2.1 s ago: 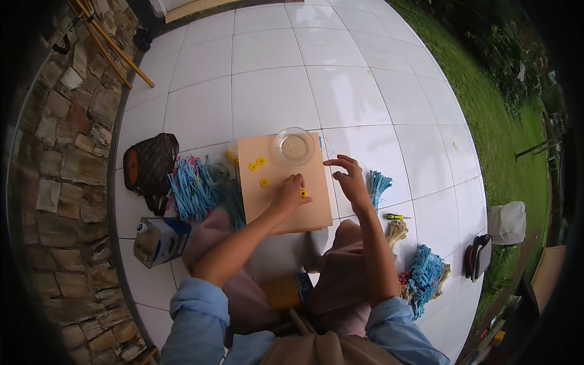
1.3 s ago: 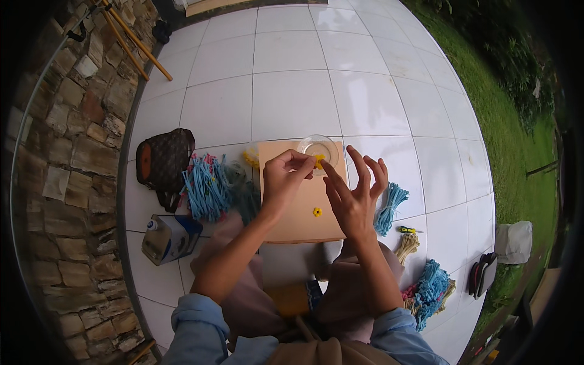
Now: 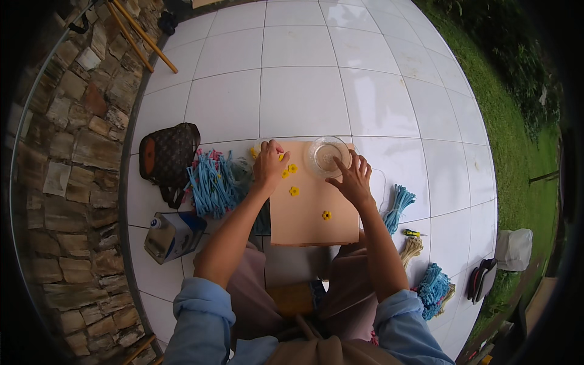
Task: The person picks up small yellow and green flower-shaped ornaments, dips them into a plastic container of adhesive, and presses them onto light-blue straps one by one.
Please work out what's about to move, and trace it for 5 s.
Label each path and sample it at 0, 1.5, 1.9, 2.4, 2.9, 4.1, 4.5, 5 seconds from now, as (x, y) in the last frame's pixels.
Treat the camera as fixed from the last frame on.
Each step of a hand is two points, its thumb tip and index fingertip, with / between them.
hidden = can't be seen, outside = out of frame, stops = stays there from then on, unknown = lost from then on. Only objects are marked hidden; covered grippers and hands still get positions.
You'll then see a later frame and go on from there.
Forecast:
yellow flower ornament: (327, 215) (330, 171) (320, 168) (322, 172) (311, 181) (306, 183) stops
clear plastic bag of green flowers: (241, 169) (241, 169) (241, 169) (241, 169) (241, 169) (241, 169) (247, 164) (219, 149)
left hand: (287, 153)/(278, 150) (324, 176)/(323, 173) (320, 175)/(317, 174) (321, 177)/(317, 176) (309, 183)/(306, 180) (234, 175)/(226, 168) (246, 167)/(239, 159) (213, 143)/(215, 145)
right hand: (329, 180)/(337, 158) (351, 186)/(343, 168) (342, 187)/(329, 172) (345, 188)/(335, 174) (375, 164)/(375, 153) (252, 171)/(258, 151) (256, 167)/(267, 153) (223, 146)/(238, 135)

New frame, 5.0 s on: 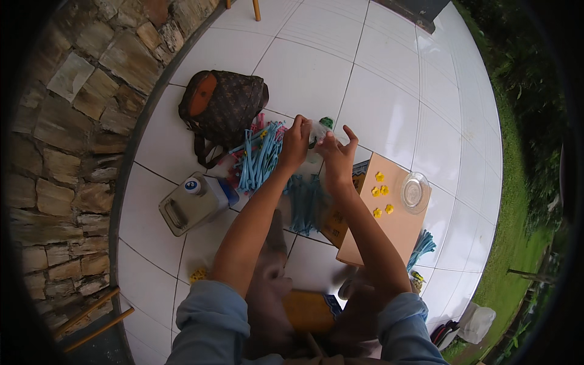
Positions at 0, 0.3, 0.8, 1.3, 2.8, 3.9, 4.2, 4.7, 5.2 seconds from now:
clear plastic bag of green flowers: (320, 133) (359, 185) (379, 237) (370, 251) (369, 252) (369, 252) (369, 252) (364, 250) (361, 249)
green flower ornament: hidden hidden hidden hidden (402, 220) (417, 230) (387, 228) (397, 235) (397, 235)
left hand: (310, 121)/(307, 123) (340, 166)/(342, 178) (385, 208)/(382, 208) (378, 230)/(378, 225) (394, 216)/(393, 207) (410, 222)/(408, 219) (384, 217)/(386, 213) (357, 229)/(357, 225) (359, 225)/(369, 217)
right hand: (329, 133)/(342, 128) (393, 166)/(395, 147) (387, 223)/(405, 202) (388, 219)/(409, 203) (396, 219)/(418, 200) (417, 233)/(435, 219) (399, 233)/(409, 218) (373, 233)/(380, 218) (376, 232)/(384, 211)

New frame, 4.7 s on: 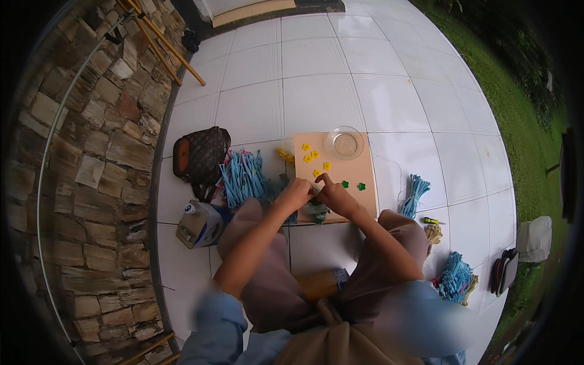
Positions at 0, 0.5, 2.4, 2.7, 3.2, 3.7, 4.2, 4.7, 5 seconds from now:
clear plastic bag of green flowers: (316, 206) (318, 208) (320, 204) (318, 204) (315, 205) (317, 200) (272, 172) (273, 168) (271, 167)
left hand: (311, 195)/(310, 193) (315, 193)/(318, 182) (316, 196)/(314, 191) (317, 194)/(313, 192) (316, 184)/(313, 180) (310, 188)/(304, 173) (266, 168)/(255, 159) (267, 166)/(259, 161) (255, 139)/(250, 132)
right hand: (323, 192)/(320, 177) (330, 191)/(322, 171) (359, 173)/(362, 158) (335, 183)/(333, 171) (319, 190)/(322, 169) (350, 177)/(351, 160) (285, 170)/(284, 140) (283, 167)/(285, 149) (274, 153)/(274, 136)

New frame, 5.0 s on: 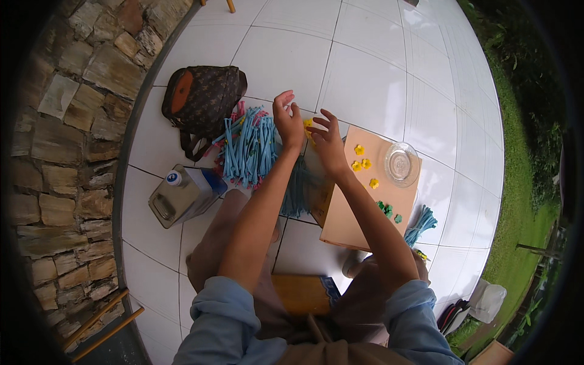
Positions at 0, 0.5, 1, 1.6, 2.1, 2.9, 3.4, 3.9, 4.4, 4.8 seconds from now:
green flower ornament: (381, 205) (381, 205) (374, 202) (383, 168) (399, 164) (412, 159) (360, 180) (354, 185) (349, 191) (349, 191)
left hand: (295, 103)/(291, 92) (383, 192)/(389, 181) (367, 197)/(371, 190) (375, 165)/(373, 159) (390, 156)/(388, 153) (401, 153)/(400, 151) (353, 167)/(355, 164) (368, 198)/(370, 191) (383, 207)/(384, 202) (378, 206)/(380, 198)
right hand: (316, 134)/(323, 111) (416, 187)/(418, 176) (382, 179)/(398, 159) (386, 181)/(394, 166) (401, 176)/(407, 163) (409, 177)/(414, 164) (409, 184)/(409, 174) (395, 187)/(402, 168) (402, 188)/(406, 171) (407, 195)/(409, 181)

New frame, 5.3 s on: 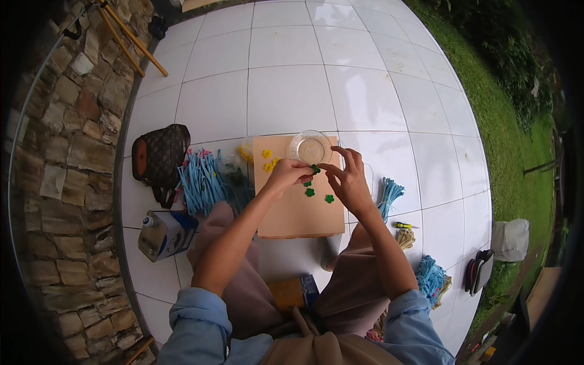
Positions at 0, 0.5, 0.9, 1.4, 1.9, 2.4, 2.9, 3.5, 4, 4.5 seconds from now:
green flower ornament: (315, 169) (309, 157) (310, 155) (309, 156) (303, 153) (301, 166) (286, 201) stops
left hand: (313, 168)/(312, 169) (306, 159)/(310, 159) (305, 157)/(310, 157) (305, 158)/(308, 157) (301, 156)/(306, 154) (298, 165)/(300, 163) (286, 195)/(286, 191) (297, 183)/(295, 181) (299, 177)/(297, 175) (308, 186)/(309, 178)
right hand: (332, 175)/(324, 165) (323, 173)/(317, 159) (326, 168)/(320, 157) (327, 167)/(320, 153) (322, 168)/(315, 153) (328, 161)/(323, 154) (323, 171)/(318, 161) (312, 173)/(316, 150) (311, 173)/(314, 155) (315, 173)/(320, 153)

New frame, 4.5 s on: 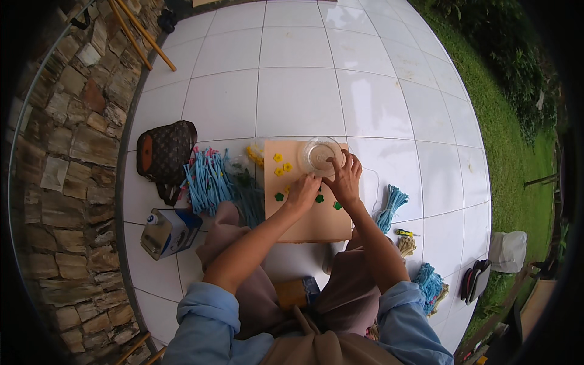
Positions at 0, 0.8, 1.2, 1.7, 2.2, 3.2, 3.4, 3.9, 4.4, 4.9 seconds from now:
green flower ornament: (318, 188) (318, 174) (317, 166) (329, 167) (332, 162) (328, 166) (328, 166) (314, 157) (301, 179) (304, 179)
left hand: (316, 191)/(317, 183) (315, 191)/(314, 184) (309, 161)/(311, 160) (320, 161)/(323, 159) (323, 158)/(317, 150) (321, 162)/(301, 162) (319, 162)/(301, 162) (307, 155)/(301, 148) (298, 175)/(298, 170) (300, 176)/(302, 174)
right hand: (323, 179)/(329, 159) (325, 178)/(329, 164) (333, 175)/(331, 166) (335, 166)/(338, 154) (335, 170)/(333, 157) (333, 169)/(333, 161) (334, 172)/(333, 162) (332, 166)/(341, 152) (319, 181)/(321, 157) (318, 180)/(318, 164)

